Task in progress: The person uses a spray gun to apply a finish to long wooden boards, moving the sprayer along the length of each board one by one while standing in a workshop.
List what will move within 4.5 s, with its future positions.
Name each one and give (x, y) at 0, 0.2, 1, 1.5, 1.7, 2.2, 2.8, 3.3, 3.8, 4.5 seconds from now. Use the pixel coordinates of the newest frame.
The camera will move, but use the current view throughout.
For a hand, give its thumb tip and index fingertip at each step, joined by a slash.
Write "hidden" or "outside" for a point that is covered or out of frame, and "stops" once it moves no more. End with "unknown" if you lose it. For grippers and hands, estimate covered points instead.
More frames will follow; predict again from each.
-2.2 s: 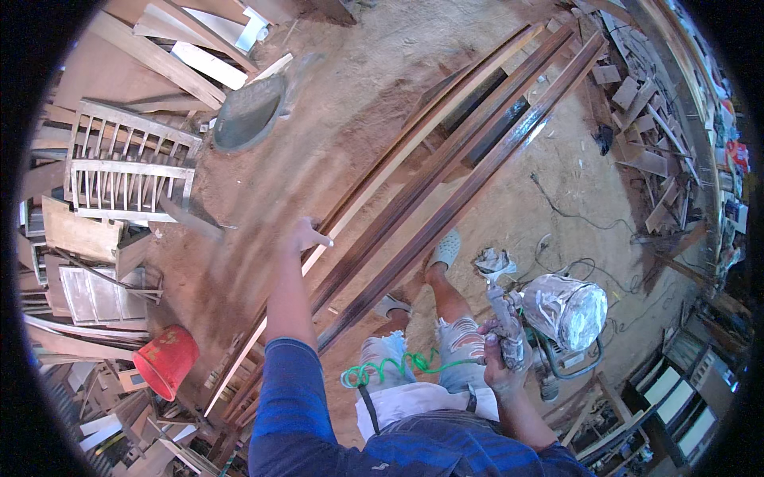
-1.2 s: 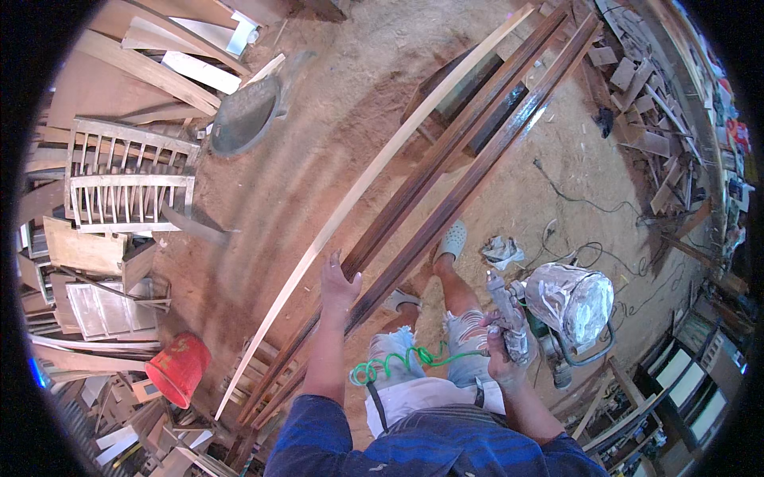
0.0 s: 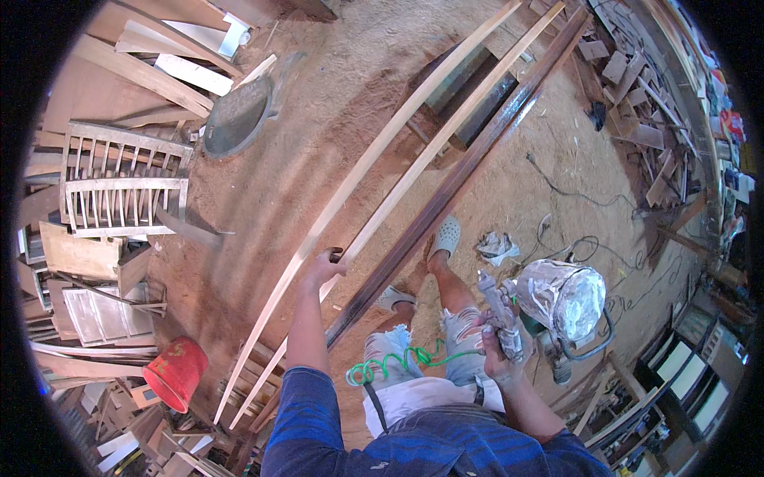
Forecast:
spray gun with foil-wrapped cup: (534, 304) (533, 306) (534, 308) (532, 308) (531, 308) (531, 307) (529, 308) (526, 311) (524, 312) (519, 313)
left hand: (345, 272)/(340, 253) (348, 270)/(334, 248) (381, 297)/(361, 281) (374, 306)/(366, 284) (374, 306)/(366, 287) (373, 305)/(365, 287) (372, 297)/(361, 283) (370, 298)/(360, 281) (357, 313)/(343, 295) (354, 321)/(344, 306)

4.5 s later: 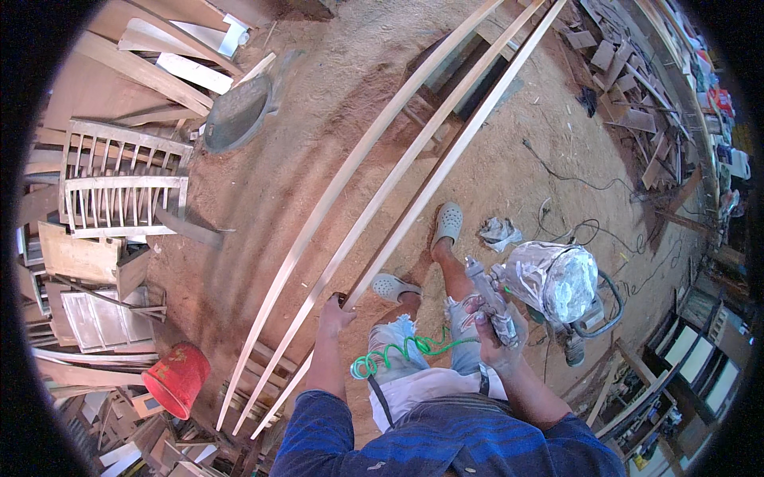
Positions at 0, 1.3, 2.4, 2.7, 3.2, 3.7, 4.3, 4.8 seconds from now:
long wooden board: (365, 217) (365, 217) (365, 217) (365, 217) (386, 203) (386, 204) (380, 213) (380, 213)
green coiled air hose: (405, 351) (407, 351) (415, 349) stops
left hand: (355, 314)/(344, 300) (354, 311)/(341, 298) (346, 324)/(328, 309) (337, 253)/(320, 242) (384, 228)/(362, 225) (361, 228)/(347, 225) (327, 238)/(303, 222) (328, 239)/(305, 222)
right hand: (481, 315)/(489, 284) (485, 310)/(491, 280) stops

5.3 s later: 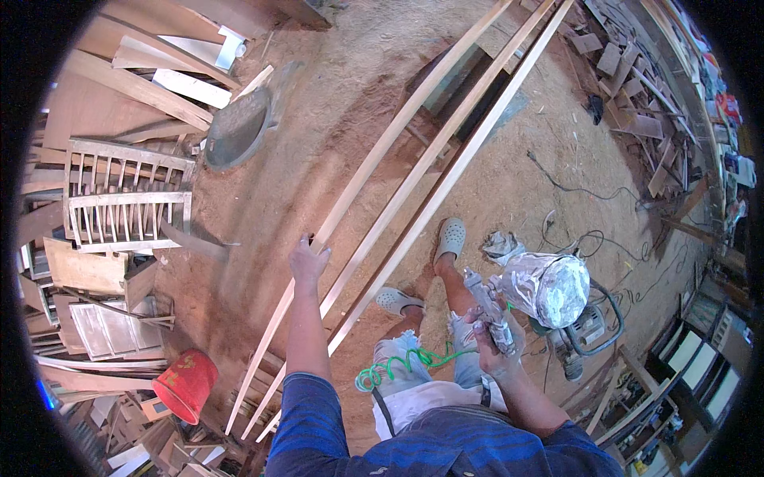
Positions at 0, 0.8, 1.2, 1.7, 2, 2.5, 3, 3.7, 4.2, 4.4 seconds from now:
long wooden board: (340, 207) (442, 446) stops
spray gun with foil-wrapped cup: (518, 296) (499, 275) (459, 254) (439, 304) (450, 330) (426, 345) (428, 346) (446, 325) (465, 284) (465, 278)
green coiled air hose: (408, 360) (407, 378) (406, 382) (406, 415) (410, 418) (418, 419) (447, 417) (480, 398) (476, 391) (473, 383)
left hand: (328, 250)/(312, 236) (345, 288)/(320, 268) (402, 308)/(389, 286) (411, 321)/(401, 298) (396, 333)/(391, 315) (392, 370)/(382, 358) (392, 378)/(379, 367) (414, 363)/(404, 357) (427, 348)/(419, 341) (432, 346)/(421, 339)
right hand: (479, 321)/(485, 294) (474, 307)/(470, 280) (441, 309)/(443, 287) (425, 357)/(425, 329) (430, 376)/(434, 357) (428, 383)/(429, 362) (442, 379)/(434, 360) (464, 360)/(452, 342) (475, 334)/(465, 306) (475, 330)/(463, 306)

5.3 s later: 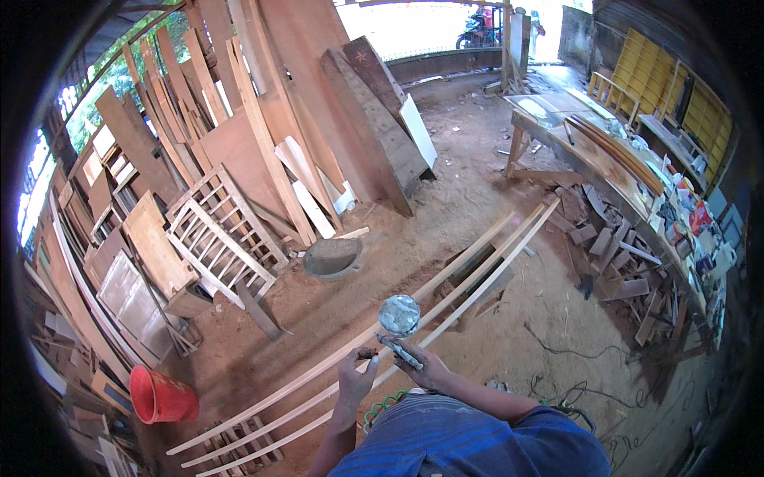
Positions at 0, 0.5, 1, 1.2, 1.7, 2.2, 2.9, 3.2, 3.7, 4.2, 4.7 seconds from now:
spray gun with foil-wrapped cup: (399, 328) (393, 331) (390, 338) (392, 337) (403, 334) (417, 328) (422, 317) (416, 318) (399, 330) (393, 337) (399, 329)
green coiled air hose: (384, 405) (379, 406) (383, 405) (385, 405) (394, 405) (406, 405) (397, 400) (389, 399) (376, 402) stops
left hand: (374, 359)/(371, 353) (388, 350)/(363, 322) (412, 344)/(378, 307) (413, 340)/(380, 307) (428, 337)/(392, 304) (387, 337)/(392, 335) (381, 335)/(383, 335) (373, 333)/(375, 335) (356, 352)/(358, 346) (353, 359)/(361, 354) (355, 343)/(364, 345)
right hand: (398, 364)/(395, 342) (395, 367)/(390, 348) (394, 374)/(391, 358) (394, 371)/(393, 356) (402, 374)/(399, 363) (419, 369)/(413, 353) (415, 360)/(411, 352) (406, 361)/(402, 350) (396, 371)/(393, 364) (394, 379)/(386, 367) (396, 371)/(391, 359)

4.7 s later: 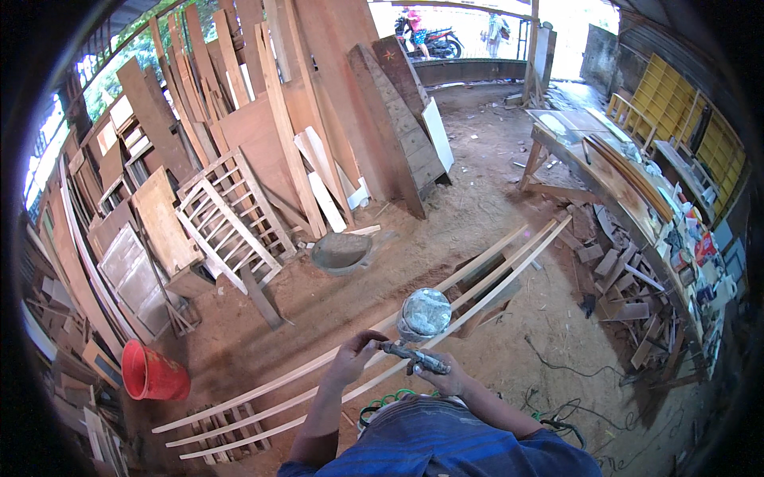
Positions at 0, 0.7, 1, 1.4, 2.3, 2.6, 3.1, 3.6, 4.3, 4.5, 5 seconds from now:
spray gun with foil-wrapped cup: (420, 329) (420, 333) (427, 331) (431, 332) (463, 318) (447, 323) (444, 324) (458, 325) (441, 330) (461, 324) (487, 324)
green coiled air hose: (388, 398) (386, 399) (380, 398) (382, 393) (423, 383) (372, 383) (366, 384) (376, 382) (369, 384) (372, 387) (417, 398)
left hand: (375, 339)/(384, 342) (385, 333)/(387, 353) (386, 325)/(388, 352) (386, 333)/(397, 337) (405, 384)/(409, 379) (388, 327)/(405, 320) (390, 350)/(399, 345) (394, 381)/(395, 378) (392, 328)/(408, 328) (403, 369)/(407, 364) (394, 412)/(391, 405)
right hand: (414, 371)/(409, 359) (413, 375)/(408, 361) (416, 369)/(411, 355) (417, 366)/(414, 351) (437, 348)/(433, 344) (423, 358)/(421, 349) (418, 359)/(417, 349) (430, 357)/(428, 351) (416, 363)/(417, 349) (434, 357)/(431, 350) (466, 349)/(467, 344)

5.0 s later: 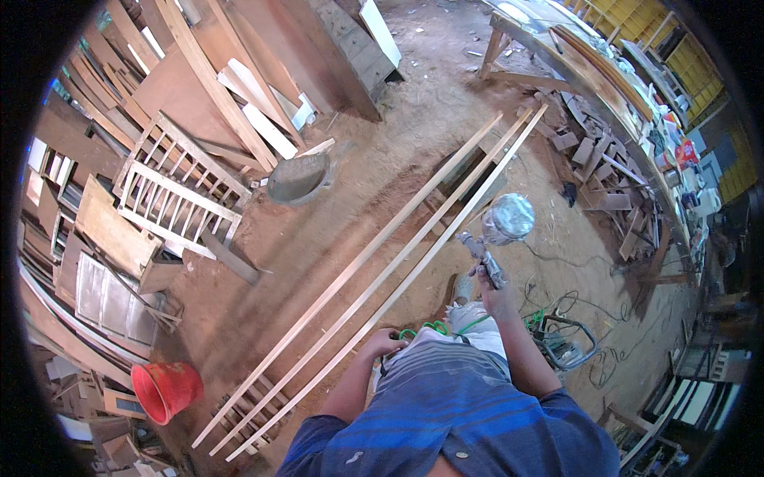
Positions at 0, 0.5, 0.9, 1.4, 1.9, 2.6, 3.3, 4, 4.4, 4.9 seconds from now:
spray gun with foil-wrapped cup: (497, 236) (467, 204) (491, 175) (513, 148) (528, 129) (523, 140) (490, 169) (447, 210) (418, 237) (454, 216)
green coiled air hose: (432, 328) (460, 289) (494, 250) (507, 221) (516, 199) (512, 211) (481, 255) (443, 302) (422, 327) (449, 308)
left hand: (409, 345)/(402, 336) (436, 315)/(427, 313) (474, 284)/(459, 287) (491, 255)/(476, 260) (498, 238)/(485, 242) (494, 246)/(480, 249) (460, 293)/(449, 293) (424, 333)/(415, 329) (405, 349)/(397, 340) (430, 339)/(420, 335)
right hand: (479, 269)/(478, 262) (467, 231)/(466, 228) (491, 196)/(491, 195) (509, 167)/(509, 167) (521, 144)/(521, 150) (516, 156)/(516, 160) (484, 191)/(485, 190) (444, 235)/(445, 234) (419, 266)/(421, 263) (451, 243)/(452, 242)

